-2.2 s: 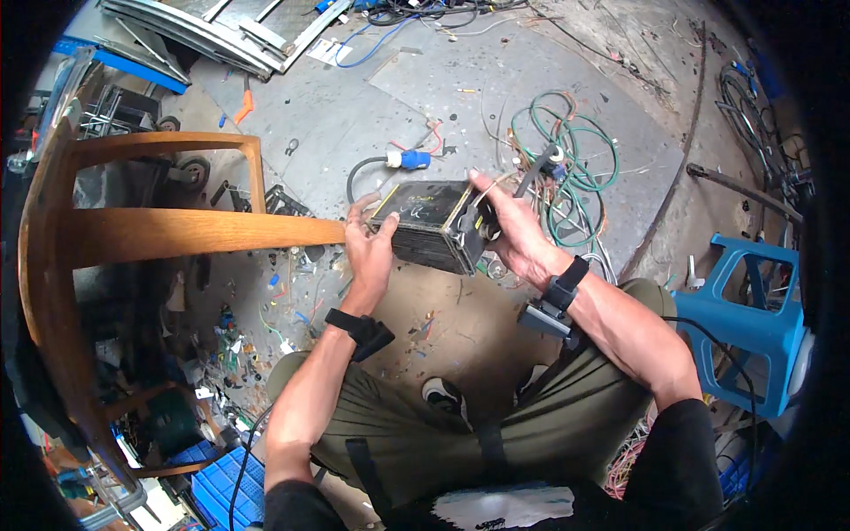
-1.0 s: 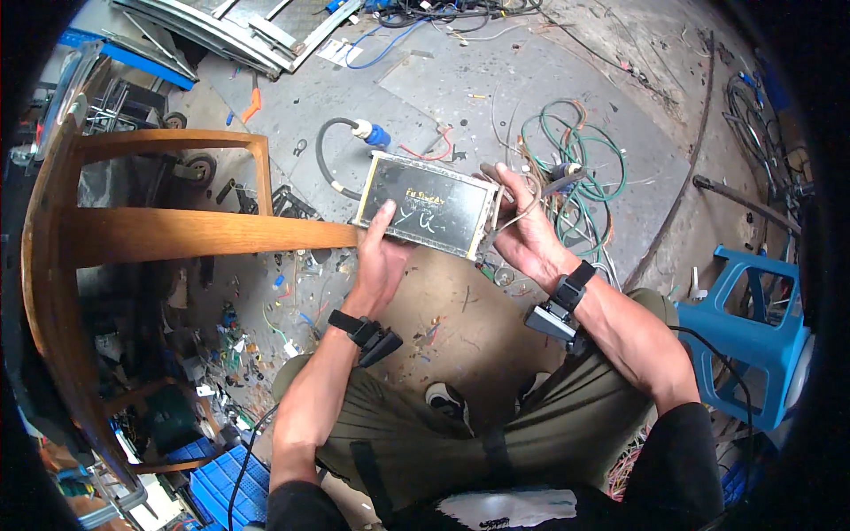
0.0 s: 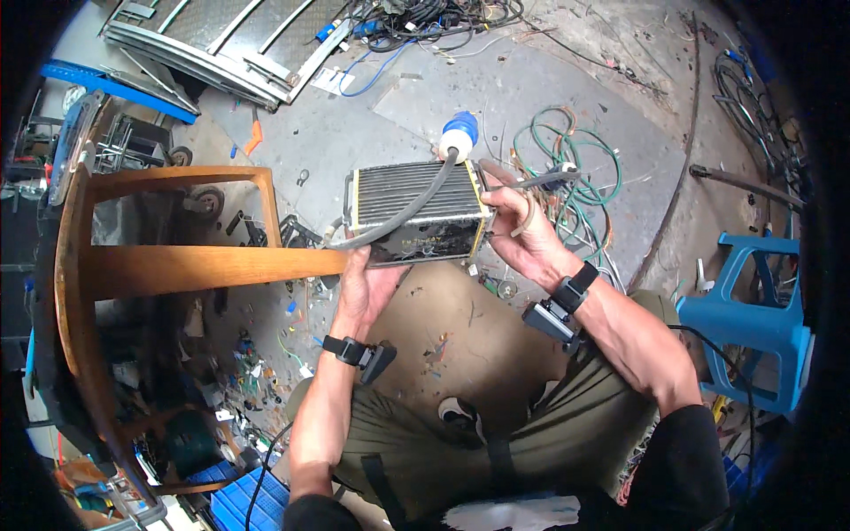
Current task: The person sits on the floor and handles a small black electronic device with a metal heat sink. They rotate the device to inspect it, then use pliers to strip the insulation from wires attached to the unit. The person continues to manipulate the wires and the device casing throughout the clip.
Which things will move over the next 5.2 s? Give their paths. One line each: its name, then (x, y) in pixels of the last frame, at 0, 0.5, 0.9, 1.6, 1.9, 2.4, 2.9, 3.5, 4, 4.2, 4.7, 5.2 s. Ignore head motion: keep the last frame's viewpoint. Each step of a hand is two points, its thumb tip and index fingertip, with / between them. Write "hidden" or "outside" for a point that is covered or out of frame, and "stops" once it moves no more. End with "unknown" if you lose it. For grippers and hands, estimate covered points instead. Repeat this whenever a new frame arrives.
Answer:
black finned electronic device with cables and blue plugs: (417, 212) (439, 211) (456, 228) (464, 263) (475, 272) (473, 274) (468, 275) (475, 267) (500, 269) (508, 267) (508, 268) (503, 278)
left hand: (361, 240)/(386, 212) (370, 236)/(381, 205) (394, 239)/(394, 214) (453, 299)/(434, 243) (464, 305)/(424, 265) (464, 309)/(423, 268) (460, 308)/(418, 267) (468, 299)/(425, 263) (468, 299)/(461, 273) (458, 317)/(462, 299) (464, 321)/(465, 290) (461, 332)/(461, 303)
right hand: (489, 195)/(473, 166) (507, 181)/(497, 180) (499, 187)/(477, 200) (499, 200)/(470, 218) (508, 194)/(476, 215) (507, 194)/(482, 216) (500, 198)/(471, 220) (495, 214)/(465, 237) (502, 229)/(468, 247) (500, 229)/(464, 249) (500, 225)/(461, 247) (496, 219)/(454, 238)

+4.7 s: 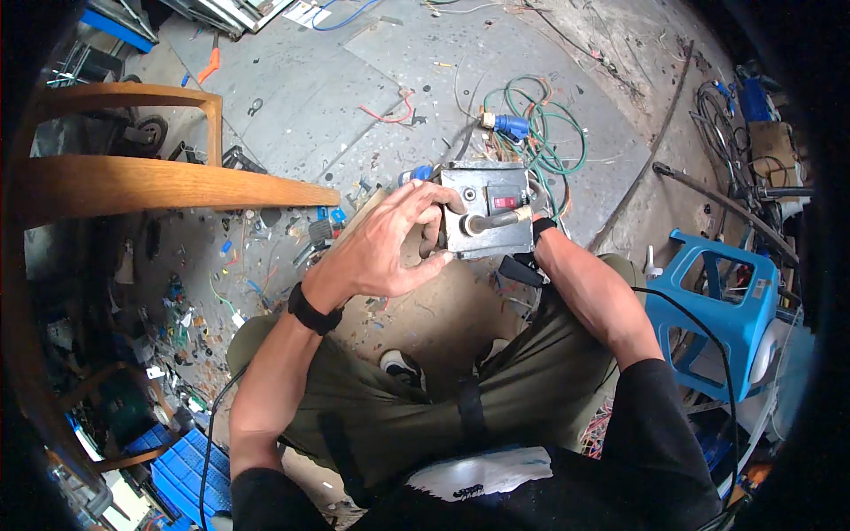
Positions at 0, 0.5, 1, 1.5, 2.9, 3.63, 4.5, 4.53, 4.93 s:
black finned electronic device with cables and blue plugs: (486, 208) (478, 219) (470, 225) (461, 215) (452, 189) (461, 197) (455, 196) (454, 196) (446, 208)
left hand: (437, 259)/(442, 224) (432, 271)/(434, 239) (426, 273)/(430, 245) (426, 241)/(426, 217) (414, 246)/(393, 203) (422, 269)/(406, 240) (423, 259)/(402, 240) (421, 257)/(401, 235) (408, 230)/(394, 191)
right hand: (478, 167)/(432, 183) (475, 160)/(427, 172) (477, 160)/(440, 176) (483, 145)/(449, 159) (493, 116)/(483, 131) (494, 117)/(492, 137) (488, 117)/(486, 138) (487, 118)/(483, 138) (475, 130)/(462, 142)

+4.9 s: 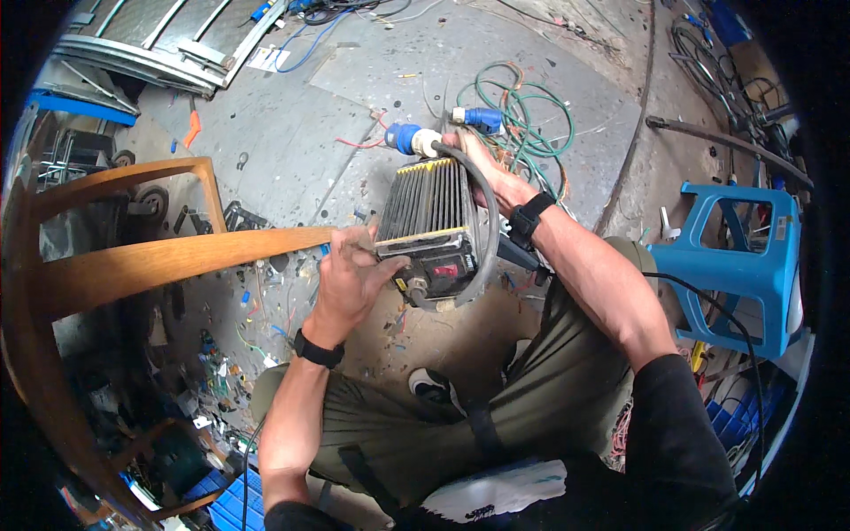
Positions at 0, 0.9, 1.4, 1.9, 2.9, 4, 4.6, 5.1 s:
black finned electronic device with cables and blue plugs: (429, 226) (421, 228) (440, 273) (421, 261) (409, 281) stops
left hand: (392, 258)/(364, 226) (359, 225)/(351, 216) (398, 267)/(400, 280) (386, 288)/(377, 270) (346, 250)/(329, 220) (107, 504)/(95, 495) (104, 485)/(97, 478) (118, 510)/(108, 506)
right hand: (443, 138)/(433, 153) (451, 148)/(441, 162) (428, 217)/(435, 224) (432, 179)/(425, 176) (55, 354)/(28, 278) (37, 309)/(50, 235) (44, 291)/(57, 207) (38, 322)/(52, 231)

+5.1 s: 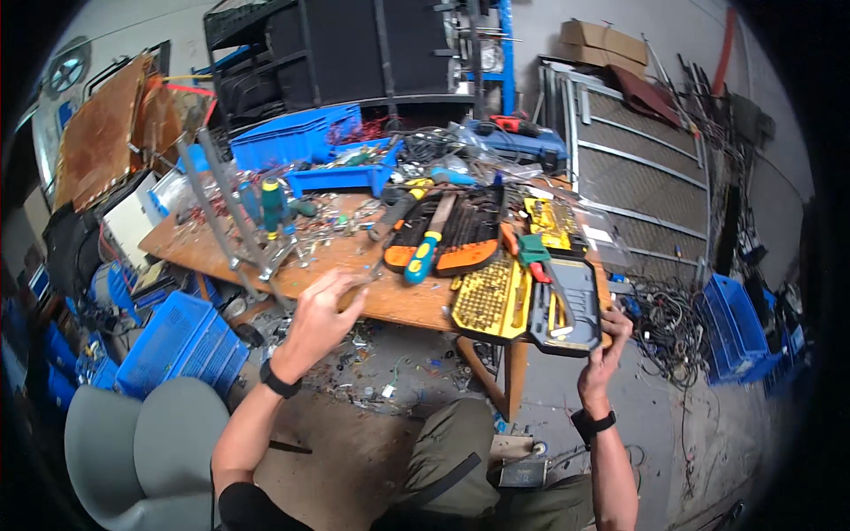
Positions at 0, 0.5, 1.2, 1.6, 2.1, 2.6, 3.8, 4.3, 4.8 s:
file with blue and yellow handle: (430, 239) (430, 239) (409, 236) stops
left hand: (362, 294)/(362, 280) (408, 284)/(410, 264) (397, 274)/(401, 254) (375, 280)/(379, 264) (365, 274)/(367, 261) (369, 277)/(371, 261) (242, 260)/(236, 245) (242, 253)/(228, 239) (208, 323)/(201, 312)
right hand: (594, 343)/(599, 326) (590, 341)/(596, 328) (592, 343)/(598, 329) (592, 345)/(599, 330) (594, 344)/(602, 332) (601, 344)/(609, 332) (610, 350)/(623, 313) (602, 352)/(619, 315) (601, 353)/(611, 325)

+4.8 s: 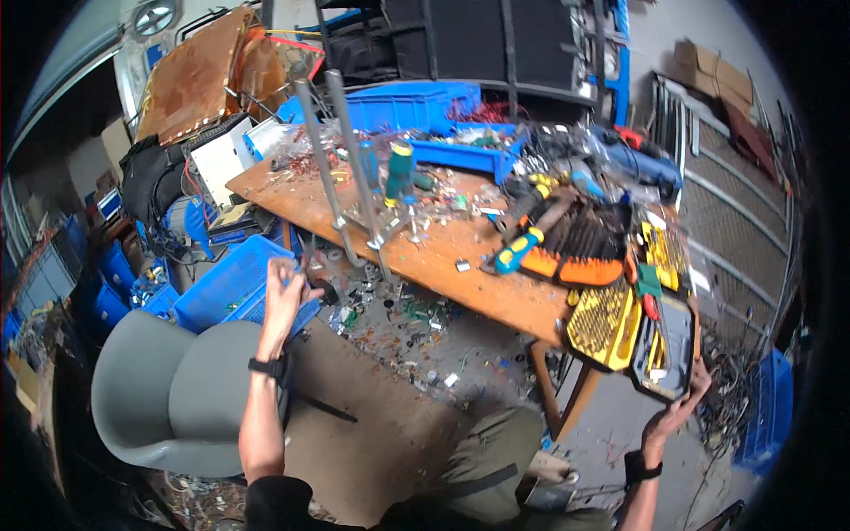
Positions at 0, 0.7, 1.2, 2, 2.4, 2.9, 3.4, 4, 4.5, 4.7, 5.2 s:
red and grey needle-nose pliers: (308, 262) (524, 445) (560, 508) (521, 524) (503, 530) (502, 528) (502, 523) (524, 513) (533, 514) stops
left hand: (299, 275)/(294, 263) (510, 437)/(518, 428) (543, 520)/(553, 515) (512, 489)/(511, 483) (508, 492)/(505, 485) (502, 503)/(499, 497) (505, 504)/(499, 500) (518, 507)/(513, 502) (528, 510)/(523, 506) stops
right hand: (678, 400)/(691, 374) (673, 441)/(677, 430) (559, 511)/(546, 502) (510, 527)/(508, 526) outside outside outside/(504, 528) (519, 528)/(517, 518) (530, 527)/(524, 518) (533, 524)/(523, 522) (526, 524)/(519, 524)

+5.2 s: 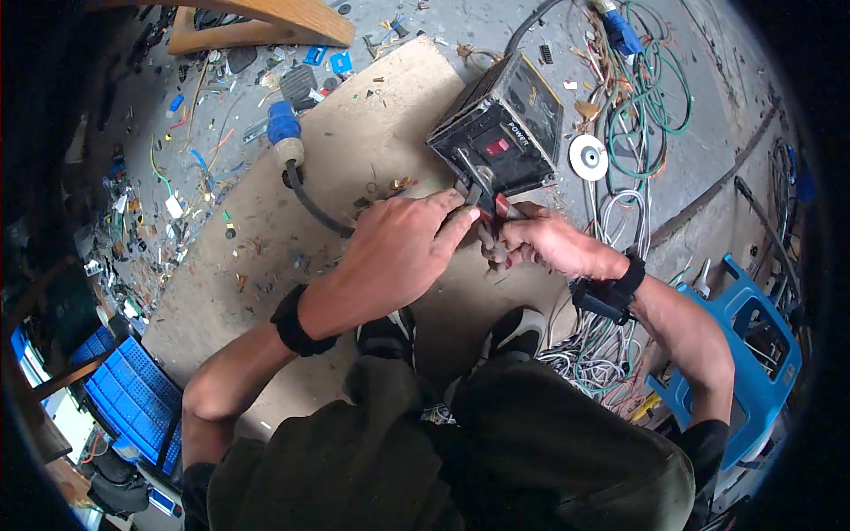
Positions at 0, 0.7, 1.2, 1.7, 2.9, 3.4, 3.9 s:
black finned electronic device with cables and blue plugs: (498, 126) (495, 126) (494, 125) (497, 125) (499, 122) (501, 115) (510, 141)
red and grey needle-nose pliers: (490, 206) (484, 205) (482, 198) (484, 202) (482, 202) (491, 183) (508, 217)
left hand: (468, 219)/(454, 212) (457, 213)/(441, 206) (456, 215)/(441, 207) (461, 216)/(445, 208) (455, 218)/(442, 198) (481, 200)/(504, 214) (523, 217)/(533, 232)
right hand: (498, 231)/(487, 236) (505, 235)/(484, 240) (510, 230)/(509, 245) (471, 228)/(464, 229) (457, 248)/(466, 244) (469, 212)/(473, 218) (495, 240)/(500, 259)

